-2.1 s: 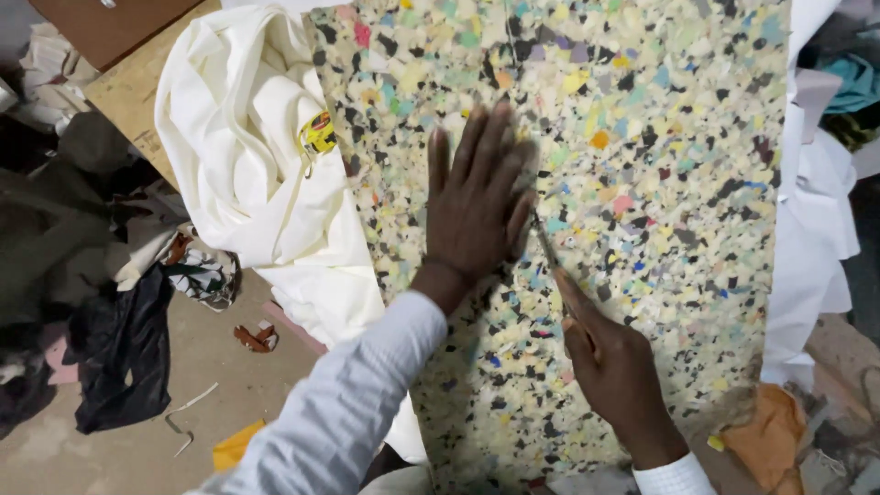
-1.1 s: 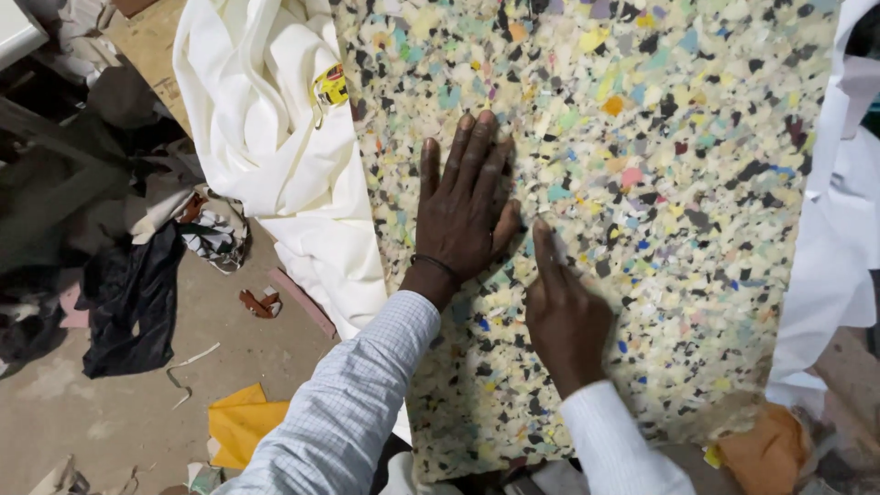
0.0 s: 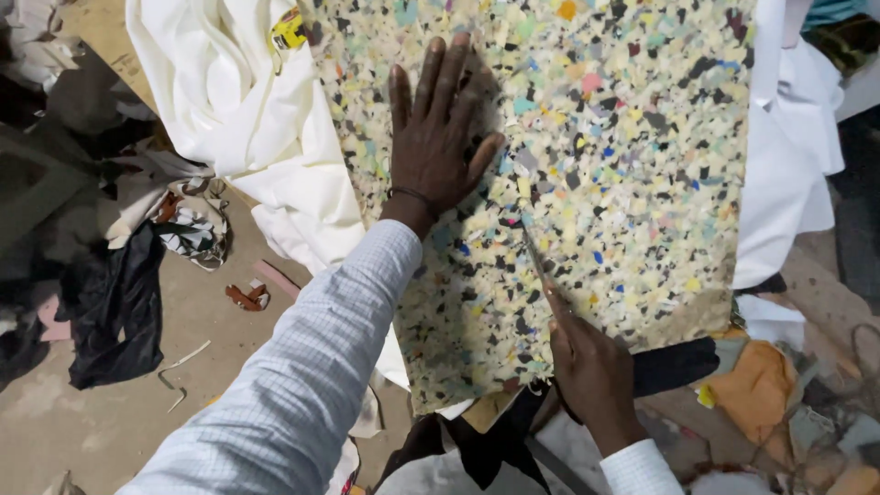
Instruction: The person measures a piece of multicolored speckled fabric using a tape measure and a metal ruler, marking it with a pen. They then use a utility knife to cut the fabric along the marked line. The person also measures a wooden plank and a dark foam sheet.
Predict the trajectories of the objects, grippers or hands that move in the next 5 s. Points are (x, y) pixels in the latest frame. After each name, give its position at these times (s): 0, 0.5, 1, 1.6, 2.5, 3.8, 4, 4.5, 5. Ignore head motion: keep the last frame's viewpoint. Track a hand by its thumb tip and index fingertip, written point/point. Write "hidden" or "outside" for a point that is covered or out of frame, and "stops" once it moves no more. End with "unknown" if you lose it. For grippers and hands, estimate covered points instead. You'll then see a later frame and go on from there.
thin metal cutting blade: (545, 278) (527, 253) (535, 293) (542, 339) (539, 350) (553, 389) (540, 374) (579, 397) outside
left hand: (506, 135)/(486, 74) (520, 216)/(505, 176) (509, 223)/(504, 172) (510, 221)/(506, 181) (534, 330)/(523, 264) (537, 335)/(524, 267) (535, 335)/(524, 261) (536, 273)/(526, 220) (520, 249)/(487, 200)
right hand: (558, 330)/(554, 288) (531, 297)/(525, 257) (537, 338)/(532, 295) (544, 387)/(539, 349) (542, 378)/(548, 388) (546, 407)/(550, 410) (541, 394)/(545, 388) (739, 341)/(769, 355) (516, 25)/(521, 35)

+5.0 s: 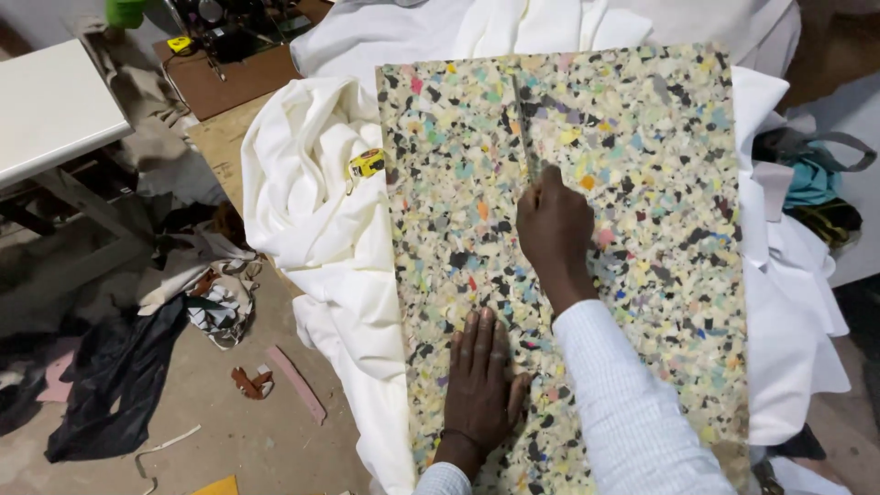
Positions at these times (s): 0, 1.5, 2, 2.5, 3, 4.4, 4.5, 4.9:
multicolored speckled foam slab: (564, 268) (564, 268) (558, 280) (564, 282) (582, 284) outside outside outside
thin metal cutting blade: (529, 151) outside (798, 269) (699, 227) (666, 451) outside hidden outside
left hand: (527, 372)/(501, 323) (526, 373)/(502, 322) (428, 292)/(381, 288) (431, 309)/(403, 300) (454, 309)/(456, 273) unknown
right hand: (536, 190)/(540, 198) outside (749, 247)/(751, 258) (649, 272)/(706, 257) (613, 446)/(628, 488) unknown

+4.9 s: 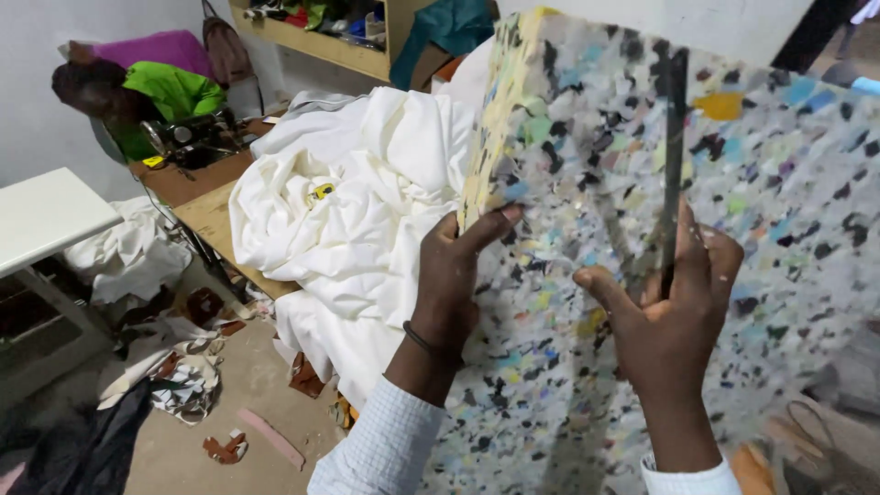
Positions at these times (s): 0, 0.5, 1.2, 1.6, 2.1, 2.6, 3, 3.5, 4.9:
multicolored speckled foam slab: (660, 275) (455, 198) (460, 221) stops
thin metal cutting blade: (672, 193) (402, 160) (425, 211) (402, 217) (424, 233) (437, 130) (426, 117) (444, 153) (421, 104)
yellow tape measure: (322, 191) (322, 191) (336, 197) (316, 194) (372, 227) (319, 160) (311, 124) (311, 120) (309, 116)
left hand: (516, 217)/(510, 207) (372, 118)/(370, 139) (350, 205)/(332, 191) (334, 184)/(319, 197) (385, 236)/(377, 228) (341, 151)/(339, 158) (325, 120)/(327, 125) (327, 115)/(329, 121) (324, 113)/(329, 116)
right hand: (587, 271)/(685, 200) (405, 180)/(429, 160) (421, 224)/(426, 229) (403, 218)/(410, 215) (395, 241)/(401, 245) (434, 128)/(439, 139) (428, 132)/(427, 104) (416, 118)/(419, 108) (420, 108)/(423, 104)

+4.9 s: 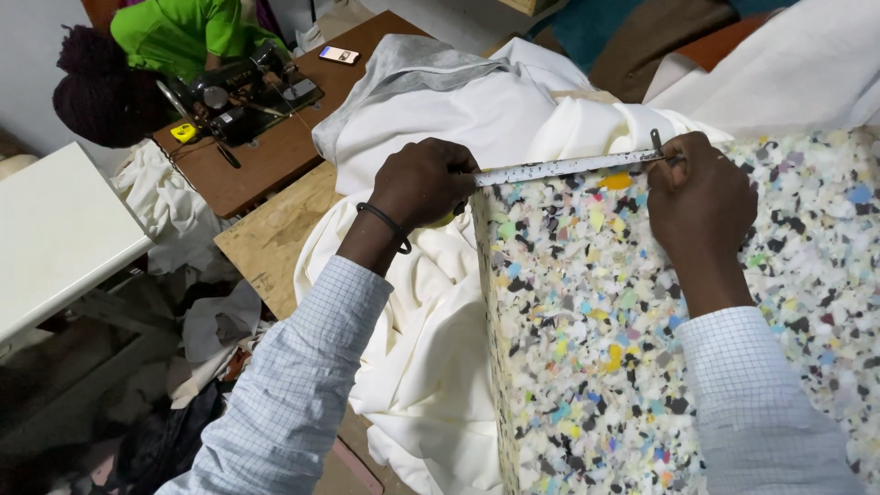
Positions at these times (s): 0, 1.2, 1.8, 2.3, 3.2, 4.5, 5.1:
thin metal cutting blade: (663, 158) (772, 248) (654, 157) (641, 146) (673, 231) (653, 171) (792, 458)
yellow tape measure: (445, 206) (448, 208) (445, 211) (446, 214) (447, 214) (453, 214) (470, 433)
left hand: (468, 184)/(475, 184) (465, 192)/(474, 188) (466, 190)/(475, 188) (470, 188)/(471, 192) (471, 187)/(473, 190) (471, 194)/(481, 191) (493, 434)/(493, 444)
right hand: (658, 166)/(667, 159) (769, 226)/(771, 224) (672, 208)/(662, 163) (664, 196)/(649, 162) (686, 286)/(674, 236) (676, 227)/(660, 179) outside

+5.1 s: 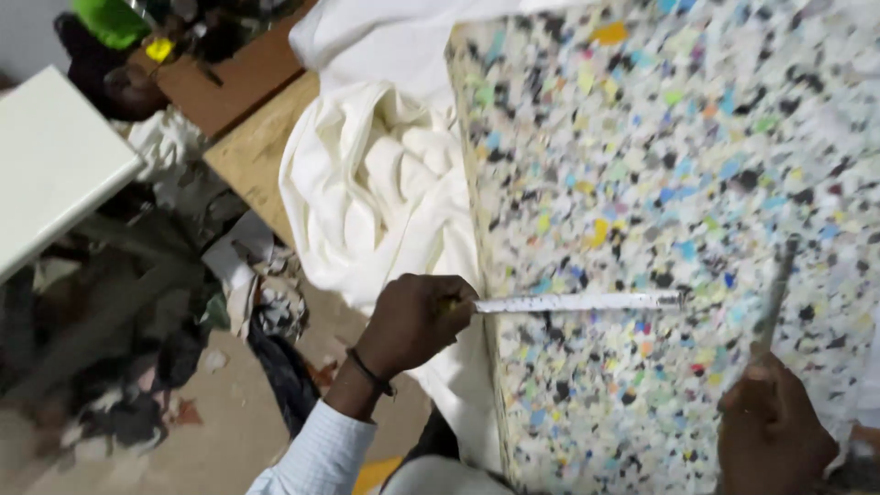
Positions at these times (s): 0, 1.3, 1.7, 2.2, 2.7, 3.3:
thin metal cutting blade: (770, 323) outside outside (641, 479) (637, 494) (643, 484)
yellow tape measure: (448, 308) outside outside outside outside outside
left hand: (470, 308)/(471, 317) outside/(509, 492) outside outside outside outside
right hand: (753, 371)/(741, 367) outside outside outside outside outside

